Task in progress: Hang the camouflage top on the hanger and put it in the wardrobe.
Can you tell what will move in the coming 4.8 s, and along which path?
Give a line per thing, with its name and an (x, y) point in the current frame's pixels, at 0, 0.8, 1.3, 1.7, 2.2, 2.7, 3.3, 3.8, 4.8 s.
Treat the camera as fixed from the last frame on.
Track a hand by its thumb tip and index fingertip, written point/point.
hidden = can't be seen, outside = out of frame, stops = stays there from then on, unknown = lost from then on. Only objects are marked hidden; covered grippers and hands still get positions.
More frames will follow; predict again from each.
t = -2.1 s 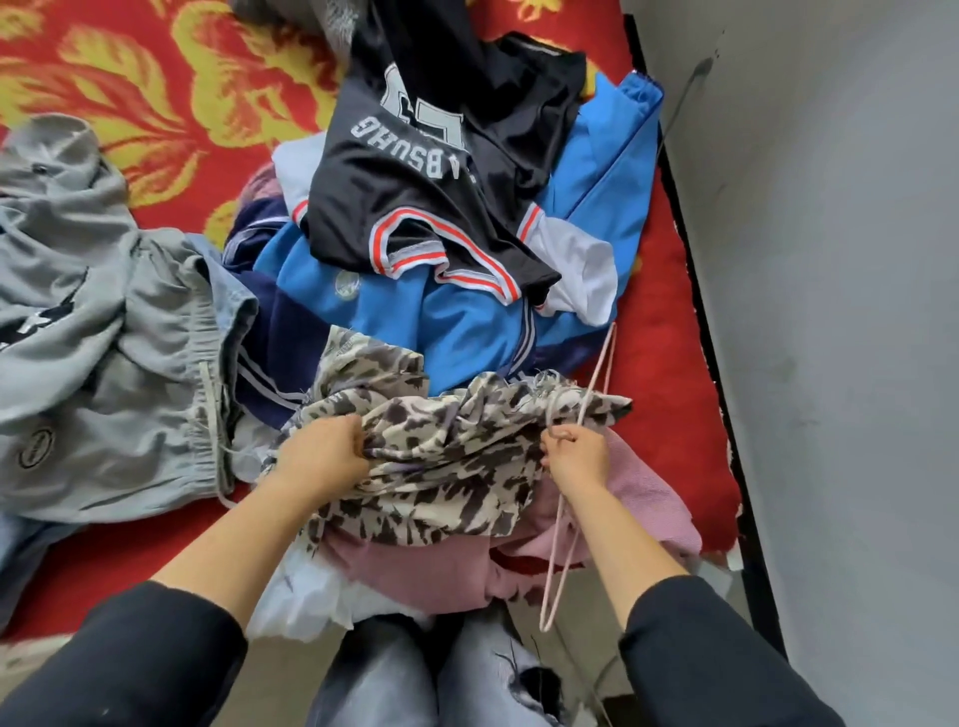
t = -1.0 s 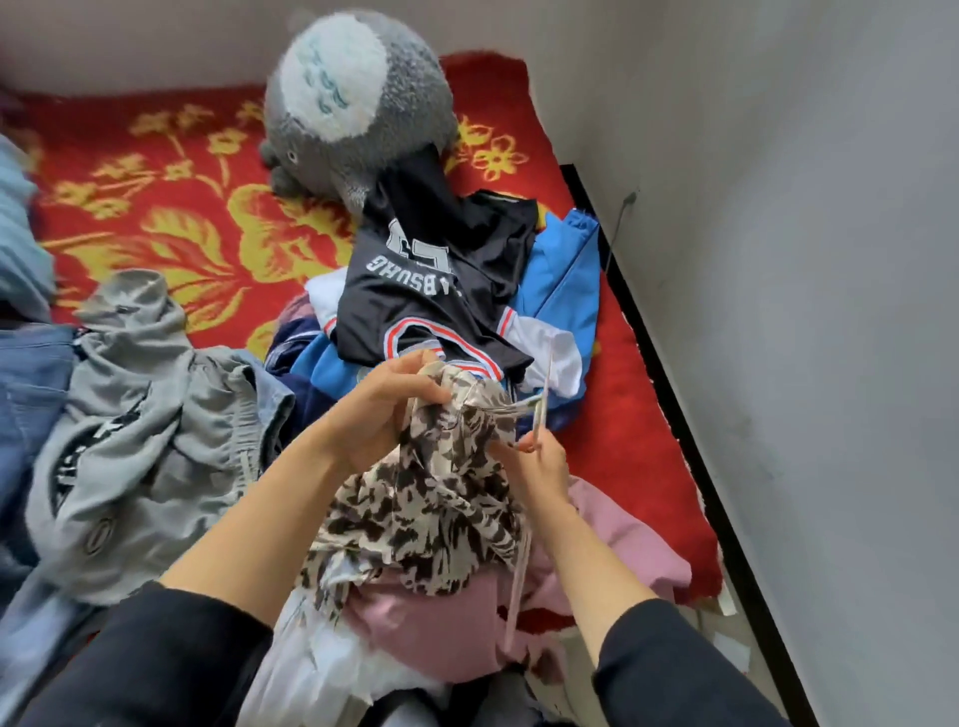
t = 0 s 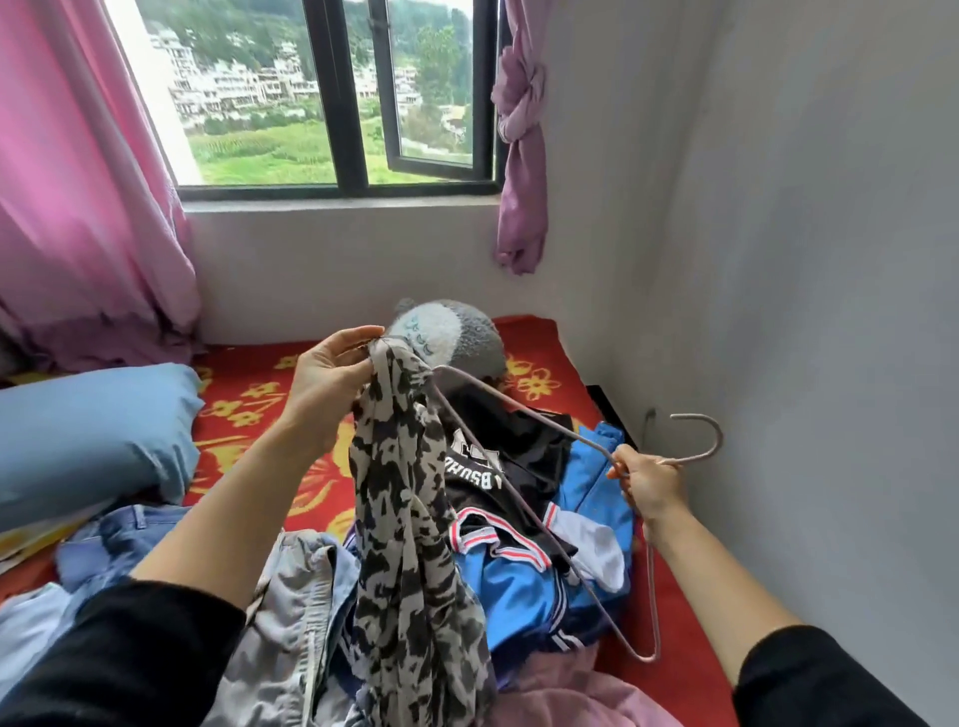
camouflage top: (412, 555) (429, 599) (416, 584) (386, 606) (407, 568) (434, 542) (411, 538) (379, 510) (234, 700)
pink wire hanger: (577, 472) (497, 451) (480, 404) (442, 384) (395, 365) (393, 398) (362, 403) (354, 335) (152, 349)
left hand: (393, 353)/(386, 332) (438, 434)/(431, 442) (421, 387)/(408, 392) (363, 378)/(352, 406) (310, 382)/(316, 395) (317, 422)/(320, 434) (304, 399)/(277, 444) (285, 321)/(275, 350) outside
right hand: (613, 455)/(609, 471) (487, 391)/(489, 418) (442, 481)/(474, 492) (432, 506)/(426, 495) (517, 448)/(507, 452) (585, 406)/(567, 390) (510, 344)/(492, 346) (396, 317)/(406, 315) (226, 256)/(275, 296)

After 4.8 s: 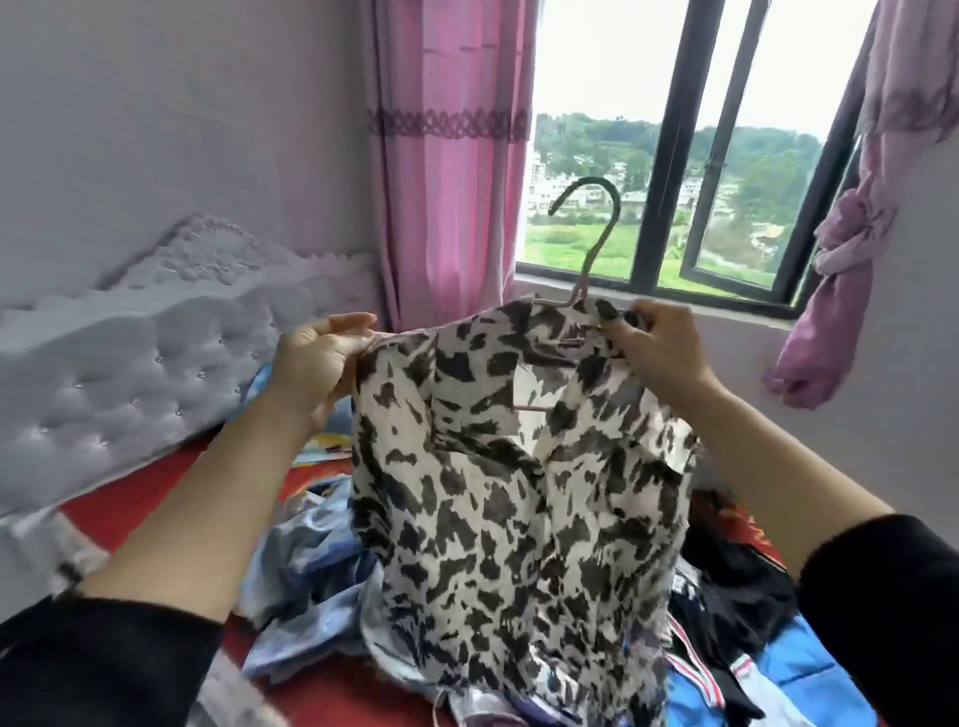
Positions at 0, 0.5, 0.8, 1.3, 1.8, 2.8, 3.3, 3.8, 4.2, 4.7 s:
camouflage top: (517, 525) (249, 552) outside outside outside hidden hidden hidden hidden hidden
pink wire hanger: (554, 345) (206, 320) outside outside hidden hidden hidden hidden hidden hidden
left hand: (371, 339)/(376, 320) (38, 318)/(19, 368) outside unknown
right hand: (598, 313)/(610, 339) (226, 256)/(272, 277) outside outside unknown

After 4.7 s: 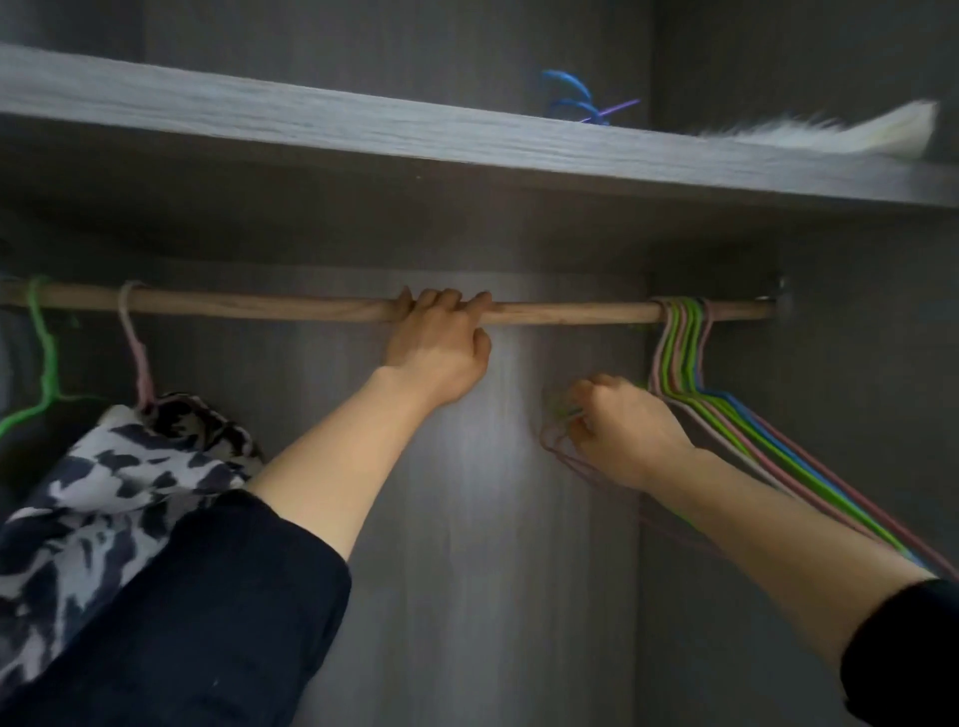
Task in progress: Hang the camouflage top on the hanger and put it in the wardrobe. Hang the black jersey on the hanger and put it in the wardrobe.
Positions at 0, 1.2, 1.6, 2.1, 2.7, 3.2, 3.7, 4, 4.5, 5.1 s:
pink wire hanger: (689, 427) (619, 458) outside hidden hidden hidden hidden hidden hidden hidden
left hand: (479, 328)/(485, 287) (497, 344)/(494, 288) (605, 629)/(607, 598) outside unknown
right hand: (572, 420)/(575, 406) (616, 404)/(618, 411) outside unknown

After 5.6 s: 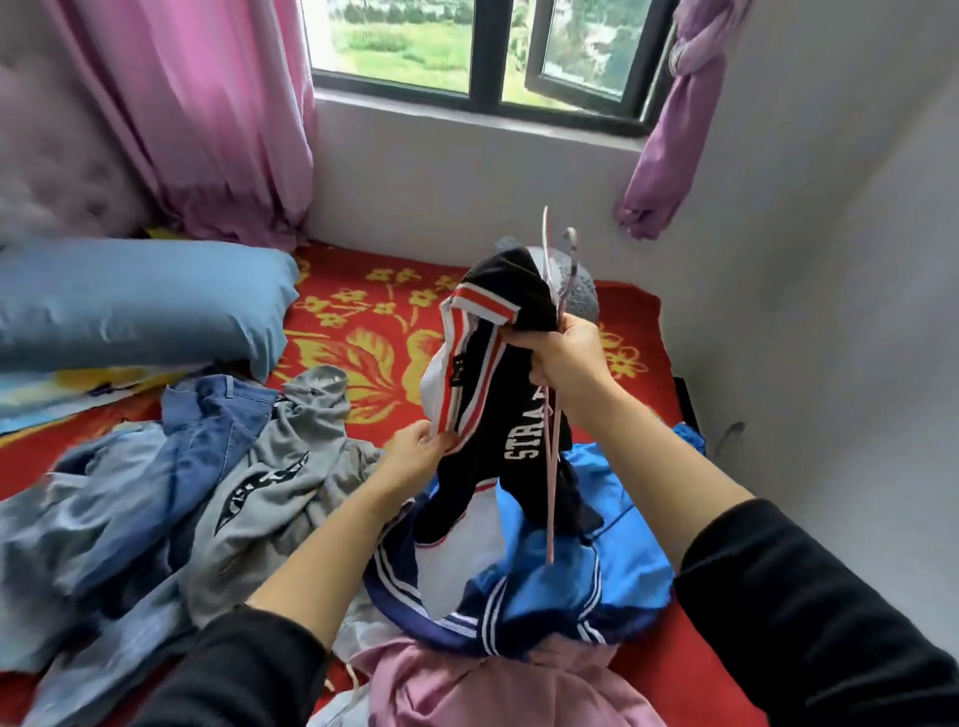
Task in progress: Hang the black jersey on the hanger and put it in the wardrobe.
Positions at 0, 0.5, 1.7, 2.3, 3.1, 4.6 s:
black number 23 jersey: (494, 405) (528, 351) (469, 483) (417, 505) (377, 524) (235, 583)
pink wire hanger: (554, 382) (661, 354) (579, 207) (442, 228) (382, 297) outside
left hand: (459, 430)/(450, 444) (377, 168)/(393, 155) (491, 296)/(501, 302) (403, 280)/(413, 290) (318, 287)/(334, 297) unknown
right hand: (503, 336)/(530, 331) (632, 277)/(652, 286) (633, 254)/(631, 284) (508, 254)/(515, 279) (464, 279)/(476, 306) unknown

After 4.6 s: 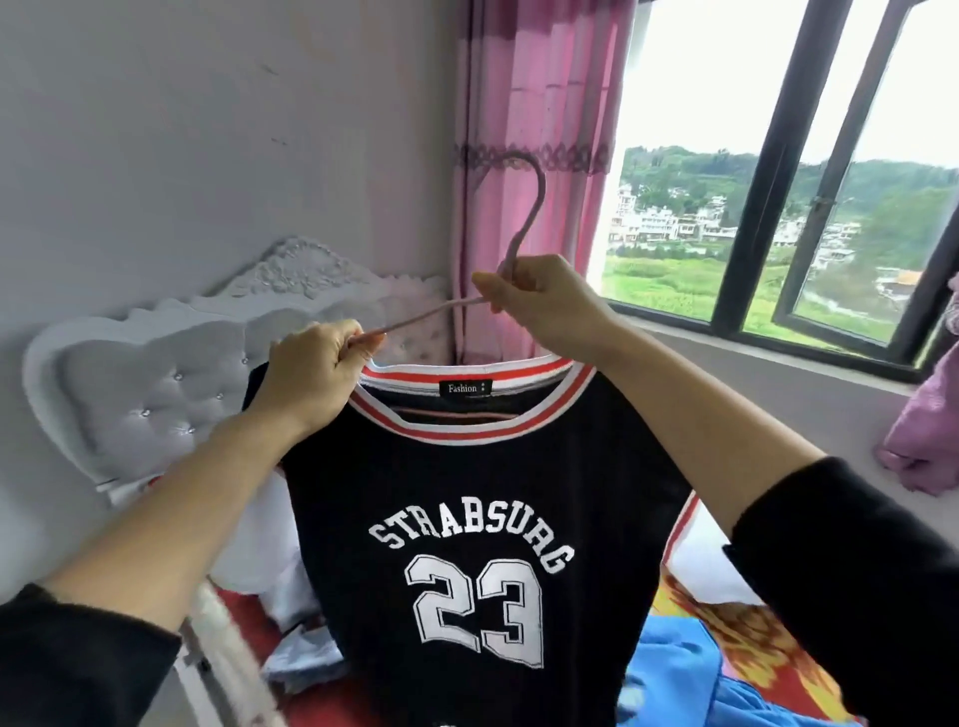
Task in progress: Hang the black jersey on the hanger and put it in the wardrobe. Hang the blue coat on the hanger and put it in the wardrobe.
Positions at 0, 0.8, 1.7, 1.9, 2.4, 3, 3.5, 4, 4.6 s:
black number 23 jersey: (479, 562) outside outside outside outside outside outside outside outside
pink wire hanger: (502, 345) outside outside outside outside outside outside outside outside
left hand: (382, 330)/(352, 363) outside outside outside outside unknown
right hand: (475, 273)/(491, 310) outside outside outside outside outside outside outside outside

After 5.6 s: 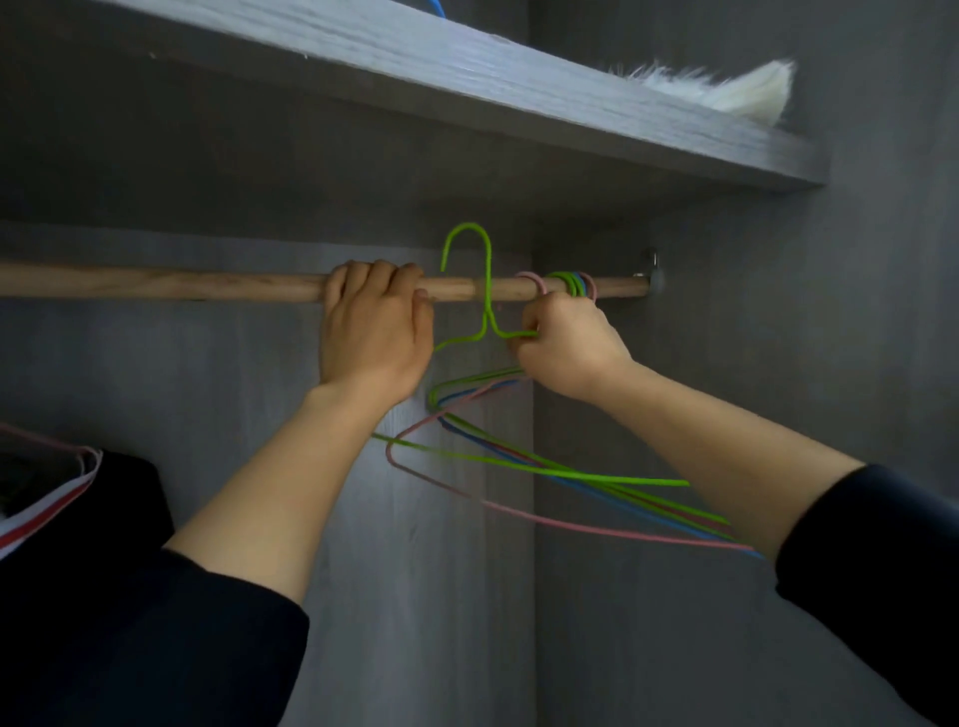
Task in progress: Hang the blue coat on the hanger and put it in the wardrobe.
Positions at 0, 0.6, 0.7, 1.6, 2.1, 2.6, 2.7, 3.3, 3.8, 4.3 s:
lime green wire hanger: (502, 397) (584, 625) (651, 692) hidden hidden hidden hidden hidden hidden hidden
left hand: (416, 292)/(410, 275) (446, 486)/(447, 448) (486, 541)/(492, 507) unknown
right hand: (519, 338)/(523, 329) (565, 532)/(641, 584) (646, 600)/(727, 666) unknown

